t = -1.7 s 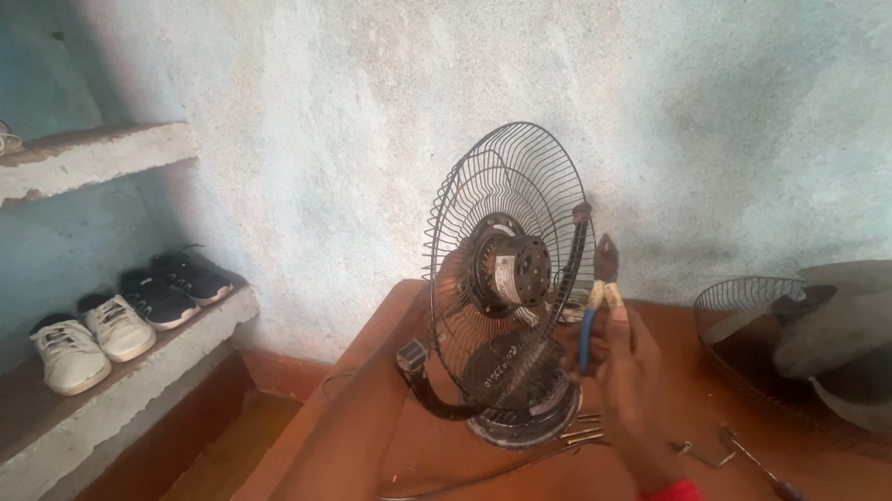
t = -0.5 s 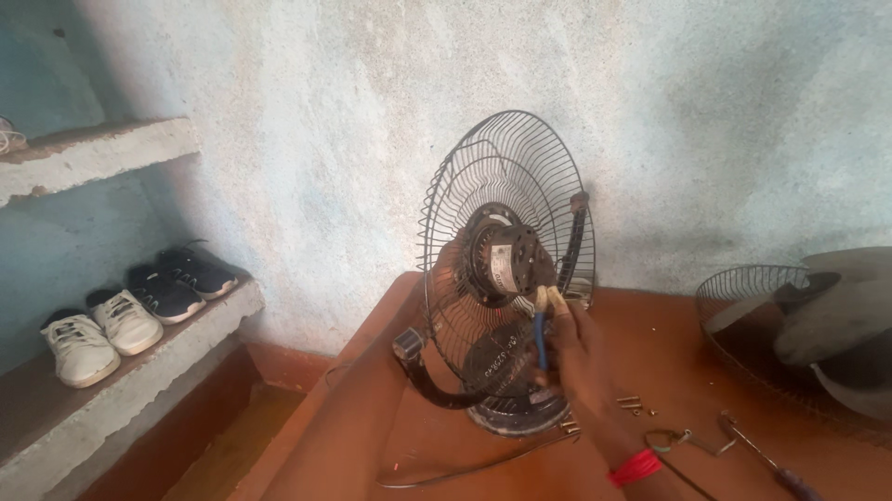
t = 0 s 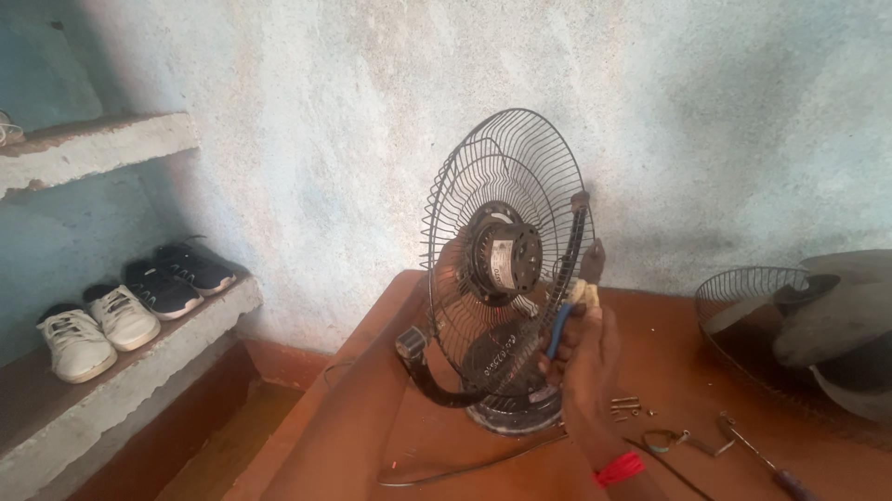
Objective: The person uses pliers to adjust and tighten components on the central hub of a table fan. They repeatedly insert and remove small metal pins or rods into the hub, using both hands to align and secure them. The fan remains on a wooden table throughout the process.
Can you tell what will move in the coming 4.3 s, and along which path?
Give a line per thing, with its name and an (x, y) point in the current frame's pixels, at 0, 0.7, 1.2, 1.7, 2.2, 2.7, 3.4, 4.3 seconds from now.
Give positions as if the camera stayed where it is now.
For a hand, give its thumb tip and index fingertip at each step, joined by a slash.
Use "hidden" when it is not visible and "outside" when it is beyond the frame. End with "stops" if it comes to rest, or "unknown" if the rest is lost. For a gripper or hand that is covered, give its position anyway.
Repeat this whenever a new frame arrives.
blue-handled pliers: (581, 299) (540, 302) (574, 296) (531, 303) (561, 301) (541, 303) (594, 286) (554, 300)
right hand: (586, 305)/(558, 314) (570, 301)/(539, 319) (589, 310)/(561, 320) (545, 306)/(529, 319) (578, 301)/(554, 306) (557, 310)/(536, 314) (605, 301)/(575, 299) (571, 305)/(545, 315)

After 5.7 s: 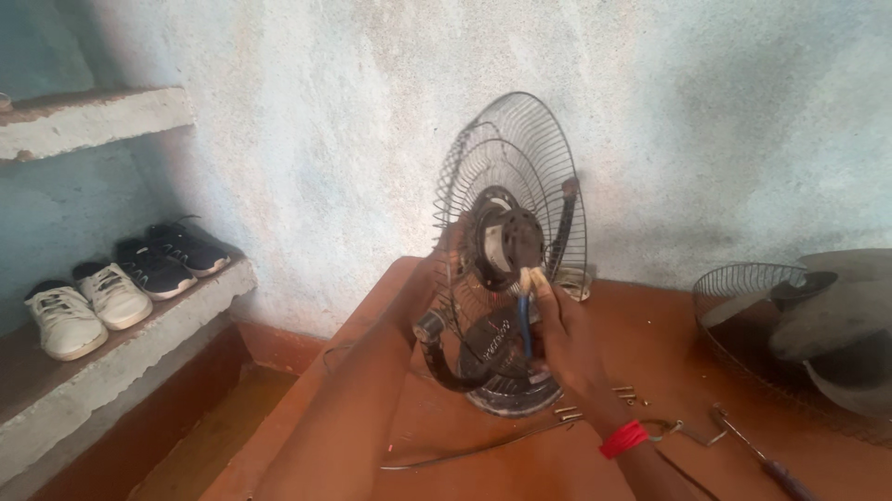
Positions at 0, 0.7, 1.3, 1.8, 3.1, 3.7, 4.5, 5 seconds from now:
blue-handled pliers: (531, 285) (570, 292) (607, 330) (594, 323) hidden (629, 362) stops
left hand: (487, 226)/(513, 230) (483, 211)/(513, 221) (483, 246)/(524, 230) (494, 204)/(525, 218) (486, 108)/(472, 163) (482, 151)/(465, 132) (513, 219)/(472, 96) (484, 248)/(496, 116)
right hand: (554, 283)/(529, 303) (585, 291)/(558, 300) (617, 310)/(593, 327) (593, 301)/(566, 300) (611, 342)/(631, 339) (573, 323)/(580, 322) (561, 312)/(574, 324) (499, 256)/(508, 240)

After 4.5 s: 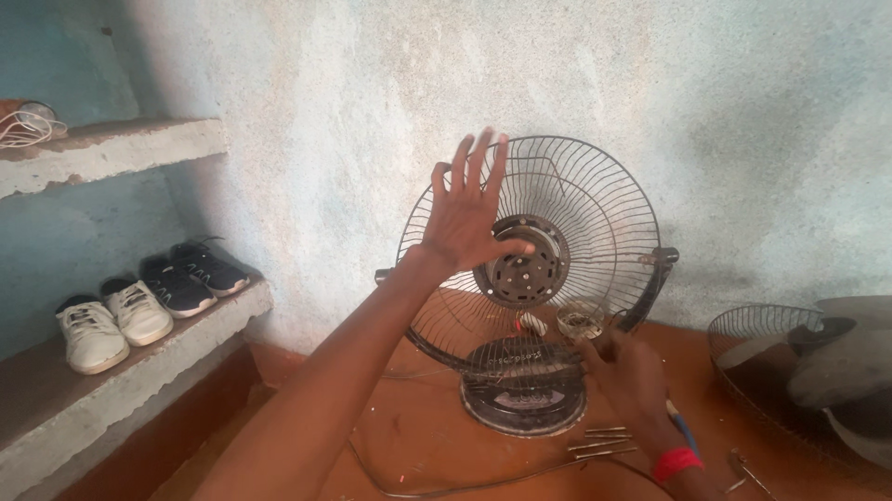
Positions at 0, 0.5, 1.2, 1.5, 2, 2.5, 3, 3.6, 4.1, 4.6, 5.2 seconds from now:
left hand: (535, 252)/(500, 138) (506, 279)/(521, 157) (506, 265)/(521, 187) (502, 276)/(542, 220) (524, 306)/(540, 238) (525, 305)/(543, 242) (511, 307)/(560, 268) (523, 316)/(538, 237) (522, 305)/(559, 247) (518, 304)/(562, 249) (541, 321)/(492, 271)
right hand: (580, 344)/(593, 358) (521, 287)/(530, 272) (523, 282)/(534, 280) (525, 278)/(535, 272) (531, 293)/(540, 279) (523, 282)/(532, 282) (528, 288)/(532, 286) (530, 291)/(538, 278) (528, 287)/(538, 285) (528, 283)/(539, 285) (523, 282)/(539, 291)

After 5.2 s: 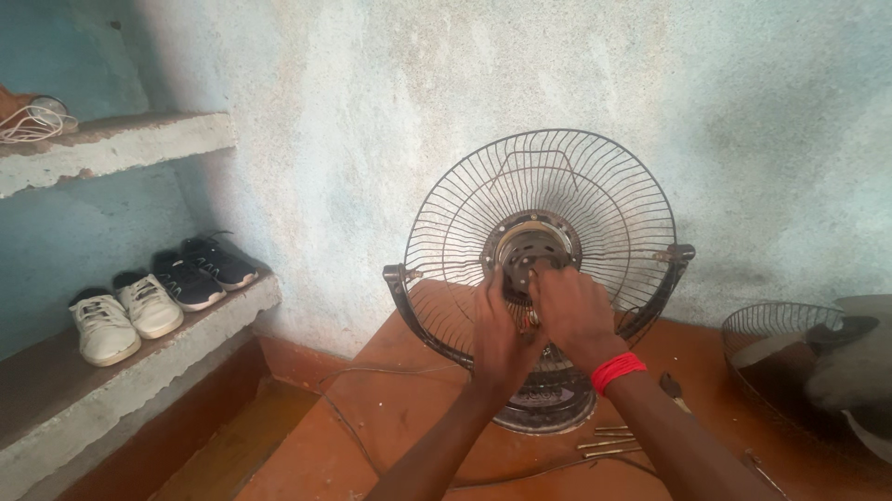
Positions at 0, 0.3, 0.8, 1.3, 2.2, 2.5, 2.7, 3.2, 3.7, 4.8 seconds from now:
left hand: (548, 320)/(499, 268) (534, 314)/(496, 261) (545, 338)/(517, 295) (536, 315)/(500, 264) (479, 310)/(480, 289) (502, 296)/(489, 247) (513, 302)/(522, 232) (507, 307)/(512, 240) (495, 276)/(513, 209) (443, 214)/(462, 222)
right hand: (530, 279)/(547, 288) (531, 277)/(547, 291) (531, 275)/(548, 296) (533, 280)/(547, 293) (532, 287)/(546, 290) (532, 282)/(547, 290) (534, 279)/(546, 281) (534, 298)/(546, 232) (537, 297)/(535, 236) (515, 302)/(543, 232)

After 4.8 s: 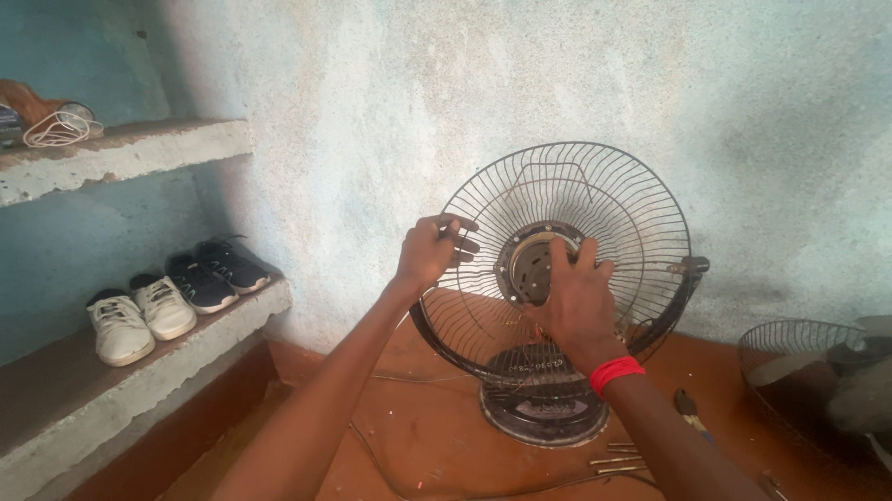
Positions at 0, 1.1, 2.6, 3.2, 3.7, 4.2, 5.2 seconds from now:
left hand: (455, 222)/(474, 230) (495, 236)/(510, 242) (560, 265)/(572, 239) (561, 257)/(575, 241) (559, 251)/(576, 242) (532, 243)/(557, 251) (498, 219)/(505, 178)
right hand: (525, 311)/(554, 241) (536, 322)/(558, 240) (530, 313)/(544, 240) (531, 300)/(579, 241) (530, 305)/(563, 233) (533, 305)/(573, 241) (548, 419)/(531, 389)

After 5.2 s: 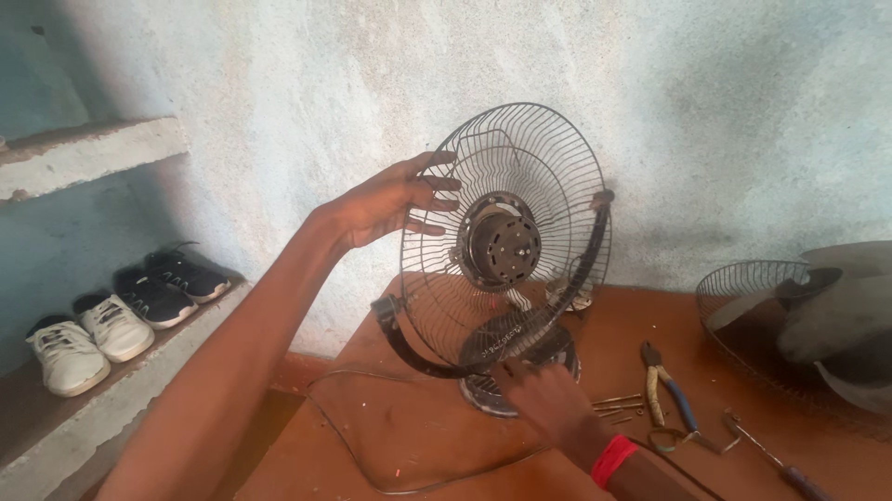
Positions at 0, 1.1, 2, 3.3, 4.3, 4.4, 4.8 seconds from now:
left hand: (445, 199)/(451, 156) (408, 204)/(461, 159) (408, 199)/(453, 156) (495, 297)/(474, 232) (510, 292)/(471, 238) (510, 292)/(471, 239) (505, 297)/(471, 242)
right hand: (523, 395)/(504, 367) (502, 304)/(508, 278) (510, 291)/(488, 223) (537, 345)/(552, 298) (543, 342)/(550, 308) stops

